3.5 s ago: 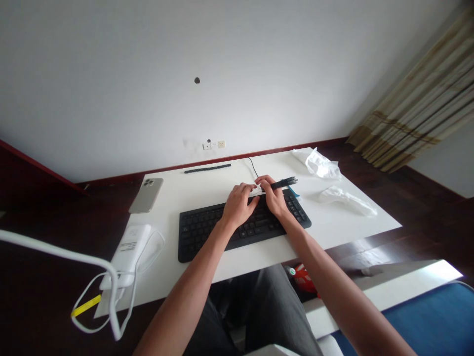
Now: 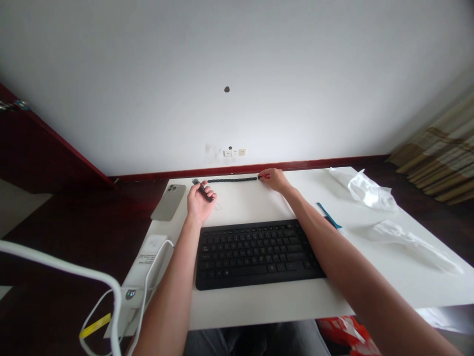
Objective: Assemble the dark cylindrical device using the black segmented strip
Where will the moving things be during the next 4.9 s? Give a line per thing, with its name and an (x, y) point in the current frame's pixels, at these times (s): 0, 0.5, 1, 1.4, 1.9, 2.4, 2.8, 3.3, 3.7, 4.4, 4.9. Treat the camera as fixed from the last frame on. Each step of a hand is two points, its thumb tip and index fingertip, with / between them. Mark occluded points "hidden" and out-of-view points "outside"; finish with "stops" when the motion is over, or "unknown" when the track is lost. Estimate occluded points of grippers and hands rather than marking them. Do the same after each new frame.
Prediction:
dark cylindrical tool with wire tip: (202, 190) (203, 191) (203, 190) (202, 191) (202, 191) (203, 190) (202, 191) (202, 191) (202, 191) (207, 187) (227, 189)
left hand: (201, 184)/(205, 184) (201, 184)/(205, 183) (202, 184)/(205, 183) (202, 184)/(205, 184) (202, 184)/(205, 183) (202, 184)/(204, 183) (202, 184)/(205, 184) (202, 184)/(205, 184) (200, 183)/(204, 184) (203, 175)/(212, 177) (227, 181)/(230, 179)
right hand: (262, 179)/(258, 177) (262, 179)/(257, 176) (262, 179)/(257, 176) (262, 179)/(258, 177) (262, 179)/(258, 177) (262, 180)/(259, 178) (262, 180)/(258, 177) (261, 180)/(258, 177) (260, 179)/(258, 175) (285, 199)/(281, 197) (285, 210)/(281, 205)

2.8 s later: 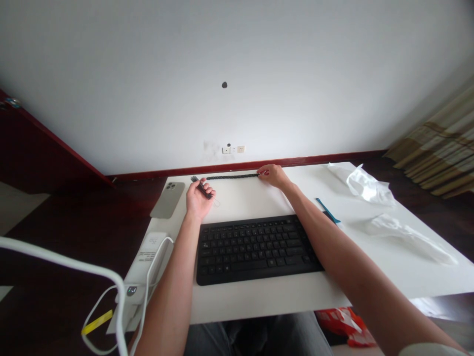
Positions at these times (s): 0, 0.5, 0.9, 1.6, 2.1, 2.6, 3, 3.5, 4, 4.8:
dark cylindrical tool with wire tip: (201, 188) (201, 188) (201, 188) (206, 184) (227, 185) (290, 220) (312, 196) (329, 199) (322, 197) (316, 200)
left hand: (200, 181)/(204, 181) (200, 181)/(204, 181) (199, 180)/(203, 181) (202, 172)/(211, 173) (226, 178)/(229, 175) (303, 233)/(303, 213) (279, 213)/(282, 203) (280, 224)/(286, 217) (293, 224)/(295, 223) (287, 222)/(288, 220)
right hand: (261, 176)/(258, 173) (260, 176)/(258, 174) (259, 175)/(257, 171) (285, 194)/(280, 193) (285, 205)/(281, 201) (270, 223)/(270, 220) (293, 197)/(287, 198) (308, 202)/(302, 208) (306, 205)/(308, 215) (301, 209)/(300, 217)

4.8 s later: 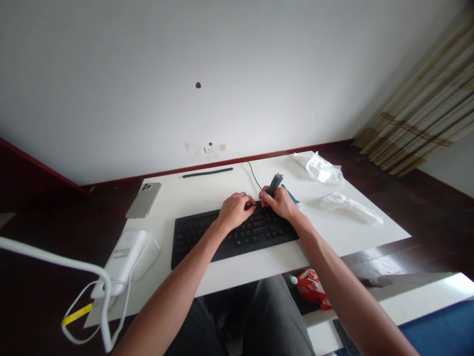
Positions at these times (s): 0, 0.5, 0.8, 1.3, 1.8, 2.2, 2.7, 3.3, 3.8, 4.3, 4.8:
dark cylindrical tool with wire tip: (274, 185) (273, 185) (273, 185) (275, 185) (285, 206) (273, 209) (270, 201) (270, 204) (261, 194) stops
right hand: (263, 195)/(263, 201) (262, 194)/(263, 202) (262, 194)/(262, 202) (263, 195)/(264, 202) (267, 200)/(263, 198) (268, 202)/(268, 208) (267, 202)/(268, 209) (267, 202)/(266, 207) (257, 202)/(268, 207) (261, 203)/(269, 208) (256, 204)/(267, 209)

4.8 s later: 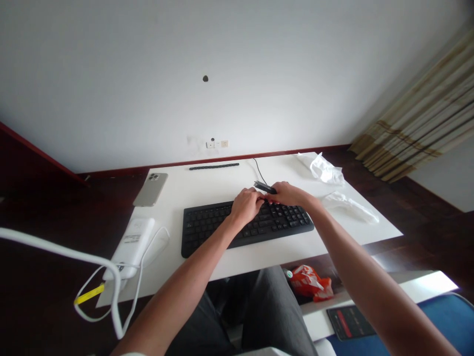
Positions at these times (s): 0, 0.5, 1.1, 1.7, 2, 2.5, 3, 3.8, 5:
dark cylindrical tool with wire tip: (267, 188) (265, 188) (272, 179) (278, 185) (288, 181) (293, 182) (285, 186) (187, 167) (186, 165)
left hand: (262, 200)/(265, 199) (265, 202)/(264, 197) (267, 203)/(263, 199) (268, 202)/(265, 193) (266, 200)/(263, 199) (267, 199)/(263, 191) (269, 199)/(275, 187) (191, 172)/(189, 181) (191, 171)/(188, 181)
right hand: (264, 198)/(274, 204) (264, 194)/(267, 198) (261, 186)/(268, 198) (266, 186)/(272, 198) (274, 182)/(277, 193) (278, 178)/(273, 186) (270, 184)/(266, 168) (265, 200)/(259, 204) (245, 164)/(242, 162)

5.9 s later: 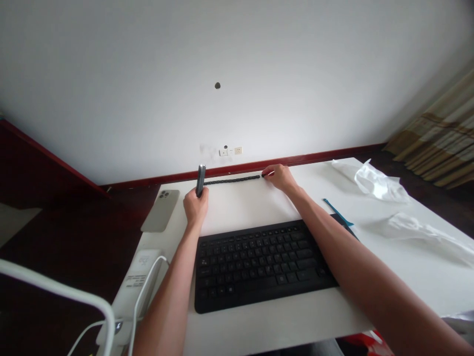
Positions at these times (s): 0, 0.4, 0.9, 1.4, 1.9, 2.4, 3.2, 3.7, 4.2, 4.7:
dark cylindrical tool with wire tip: (201, 181) (202, 181) (202, 181) (206, 182) (221, 190) (228, 192) (287, 160) (332, 284) (351, 338) outside
left hand: (205, 188)/(203, 199) (206, 188)/(203, 200) (206, 189)/(204, 199) (208, 190)/(209, 199) (221, 195)/(219, 202) (224, 198)/(222, 202) (261, 325)/(268, 314) outside outside unknown
right hand: (267, 176)/(263, 175) (266, 177)/(262, 175) (266, 177)/(262, 175) (265, 178)/(262, 175) (246, 193)/(243, 184) (246, 193)/(247, 189) (278, 146)/(266, 163) unknown

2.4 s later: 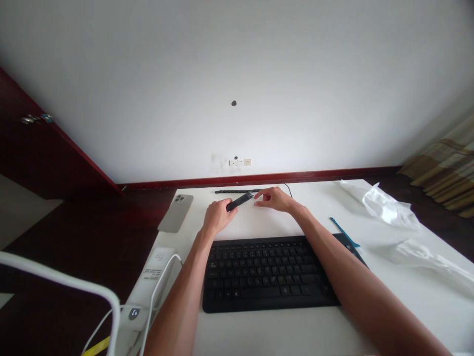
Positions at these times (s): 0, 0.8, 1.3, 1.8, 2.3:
dark cylindrical tool with wire tip: (238, 202) (297, 182) (334, 299) outside outside
left hand: (234, 207)/(232, 211) (266, 326)/(272, 317) outside outside unknown
right hand: (255, 204)/(256, 200) (291, 172)/(280, 182) unknown

